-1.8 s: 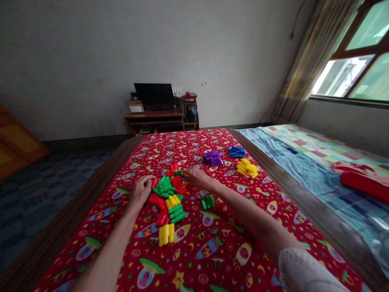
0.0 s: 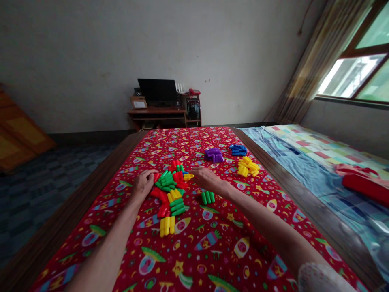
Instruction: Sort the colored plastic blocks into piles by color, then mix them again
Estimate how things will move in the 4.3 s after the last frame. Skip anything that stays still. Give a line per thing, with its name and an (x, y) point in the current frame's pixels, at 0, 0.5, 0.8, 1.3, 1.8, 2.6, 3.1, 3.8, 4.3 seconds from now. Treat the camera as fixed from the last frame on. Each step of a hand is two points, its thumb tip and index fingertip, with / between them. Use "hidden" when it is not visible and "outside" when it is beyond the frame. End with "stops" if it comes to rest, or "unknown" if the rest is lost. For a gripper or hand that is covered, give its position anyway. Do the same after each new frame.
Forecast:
yellow plastic block: (188, 177) (240, 165) (249, 165) (239, 166) (221, 172) hidden hidden hidden hidden
yellow plastic block: (174, 195) (174, 195) (174, 195) (174, 195) (174, 195) (174, 195) (195, 176) (246, 161) hidden
blue plastic block: (185, 173) (235, 161) (244, 162) (228, 160) (177, 168) (162, 174) stops
left hand: (152, 175)/(158, 174) (153, 175)/(158, 174) (153, 175)/(158, 174) (150, 167)/(156, 161) (183, 169)/(180, 172) (150, 169)/(158, 169) (153, 172)/(162, 174) stops
right hand: (193, 180)/(190, 179) (237, 167)/(232, 162) (249, 169)/(245, 166) (236, 169)/(231, 165) (225, 176)/(221, 177) (193, 196)/(194, 200) (192, 181)/(187, 175) (251, 154)/(246, 151) (160, 254)/(155, 249)

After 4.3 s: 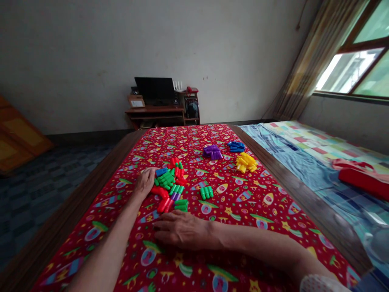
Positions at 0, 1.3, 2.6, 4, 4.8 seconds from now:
blue plastic block: (161, 172) (161, 172) (161, 172) (169, 162) (229, 146)
right hand: (161, 246)/(155, 242) (251, 165)/(251, 165) (161, 185)/(158, 182) (174, 166)/(174, 167) (226, 139)/(229, 139)

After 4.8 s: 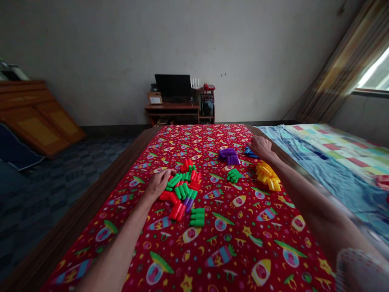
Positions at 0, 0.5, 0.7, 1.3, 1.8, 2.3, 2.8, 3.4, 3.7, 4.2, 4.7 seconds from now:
purple plastic block: (188, 203) (191, 189) (193, 184) (197, 167) (235, 159) hidden hidden hidden hidden hidden hidden
green plastic block: (182, 191) (182, 191) (182, 191) (188, 176) (188, 180) (192, 178) (201, 184) (229, 177) hidden hidden hidden
green plastic block: hidden hidden hidden hidden hidden hidden (180, 179) (178, 182) (180, 181) (209, 170) (225, 177)
left hand: (170, 171)/(176, 174) (170, 172)/(176, 174) (171, 171)/(177, 174) (195, 177)/(193, 174) (192, 179)/(192, 175) (196, 176)/(196, 167) (207, 186)/(199, 163) (178, 175)/(177, 173) (185, 179)/(184, 175) (184, 175)/(185, 170) (173, 191)/(176, 186)
right hand: (247, 143)/(250, 143) (188, 206)/(187, 206) (187, 202)/(187, 201) (202, 164)/(200, 171) (240, 156)/(238, 161) (213, 159)/(211, 166) (204, 181)/(204, 185) (227, 165)/(225, 168) (205, 183)/(206, 188) (208, 174)/(206, 170) (225, 169)/(226, 174)

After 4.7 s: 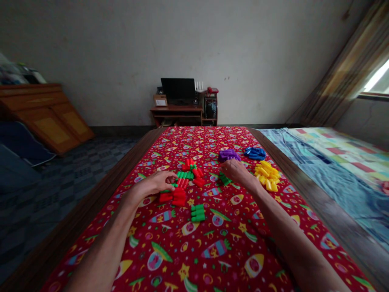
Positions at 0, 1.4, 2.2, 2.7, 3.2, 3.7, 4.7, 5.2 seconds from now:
green plastic block: (185, 175) (179, 175) (180, 165) (225, 173) hidden hidden hidden hidden
green plastic block: hidden (190, 176) (190, 176) (190, 176) (188, 178) (202, 172) hidden hidden
green plastic block: (193, 168) (193, 168) (193, 168) (193, 168) (193, 168) (193, 168) (192, 169) (242, 179)
green plastic block: hidden hidden (161, 194) (161, 194) (161, 194) (161, 194) (161, 195) (181, 188)
left hand: (175, 188)/(178, 183) (184, 180)/(184, 173) (186, 164)/(182, 159) (188, 173)/(192, 167) (190, 182)/(191, 177) (200, 173)/(197, 164) (165, 190)/(167, 184) (185, 181)/(187, 176)
right hand: (223, 168)/(225, 173) (228, 160)/(230, 166) (193, 191)/(195, 191) (226, 174)/(232, 180) (233, 167)/(233, 167) (210, 174)/(210, 177) (195, 166)/(193, 166) (246, 177)/(249, 182)

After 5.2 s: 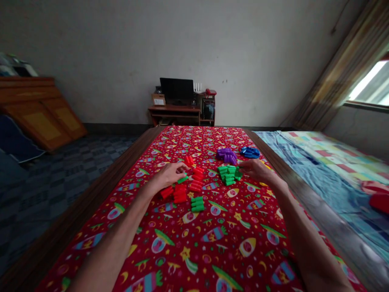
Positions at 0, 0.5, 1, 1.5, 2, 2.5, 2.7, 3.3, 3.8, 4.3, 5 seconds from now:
green plastic block: (197, 204) (197, 204) (199, 202) (212, 183) (218, 177) (228, 171) hidden hidden hidden hidden hidden
green plastic block: (183, 179) (211, 181) hidden hidden hidden hidden hidden hidden hidden hidden hidden
red plastic block: hidden hidden hidden hidden hidden (201, 174) (201, 174) (201, 174) (206, 187) (260, 204) (260, 204)
red plastic block: (188, 161) (188, 161) (188, 161) (188, 161) (188, 161) (188, 161) (188, 161) (191, 172) (194, 181) (196, 184) (196, 185)
red plastic block: (180, 194) (180, 194) (180, 194) (180, 194) (180, 194) (180, 194) (180, 194) (180, 194) (181, 198) (181, 202) (181, 202)
left hand: (184, 175)/(186, 171) (209, 179)/(207, 171) (197, 207)/(203, 198) (213, 191)/(216, 177) (214, 178)/(212, 172) (168, 163)/(169, 160) (175, 166)/(176, 162) (202, 169)/(202, 173) (183, 179)/(186, 173) (186, 181)/(192, 179) (186, 184)/(192, 183)
right hand: (241, 172)/(243, 176) (233, 170)/(233, 176) (241, 164)/(241, 167) (242, 161)/(243, 171) (217, 184)/(209, 173) (233, 171)/(229, 164) (234, 171)/(230, 162) (219, 176)/(213, 174) (211, 191)/(209, 192) (265, 201)/(269, 211) (205, 185)/(199, 178)

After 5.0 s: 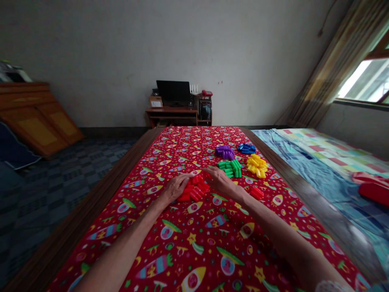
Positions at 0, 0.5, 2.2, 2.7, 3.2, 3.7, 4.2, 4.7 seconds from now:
red plastic block: (198, 179) (272, 189) hidden hidden hidden hidden hidden hidden
red plastic block: (196, 194) (196, 194) (196, 194) (196, 194) (196, 194) (197, 197) (257, 186) hidden
red plastic block: (204, 187) (204, 187) (204, 187) (217, 194) (257, 189) hidden hidden hidden
left hand: (189, 178)/(194, 179) (188, 178)/(194, 179) (188, 178)/(193, 178) (188, 178)/(193, 179) (188, 178)/(193, 179) (188, 179)/(193, 179) (189, 178)/(195, 179) (184, 173)/(189, 168)
right hand: (206, 179)/(201, 173) (270, 193)/(270, 190) (250, 186)/(248, 185) (215, 195)/(213, 192) (252, 180)/(255, 186) (201, 201)/(196, 199) (251, 183)/(250, 185) (204, 192)/(205, 193)

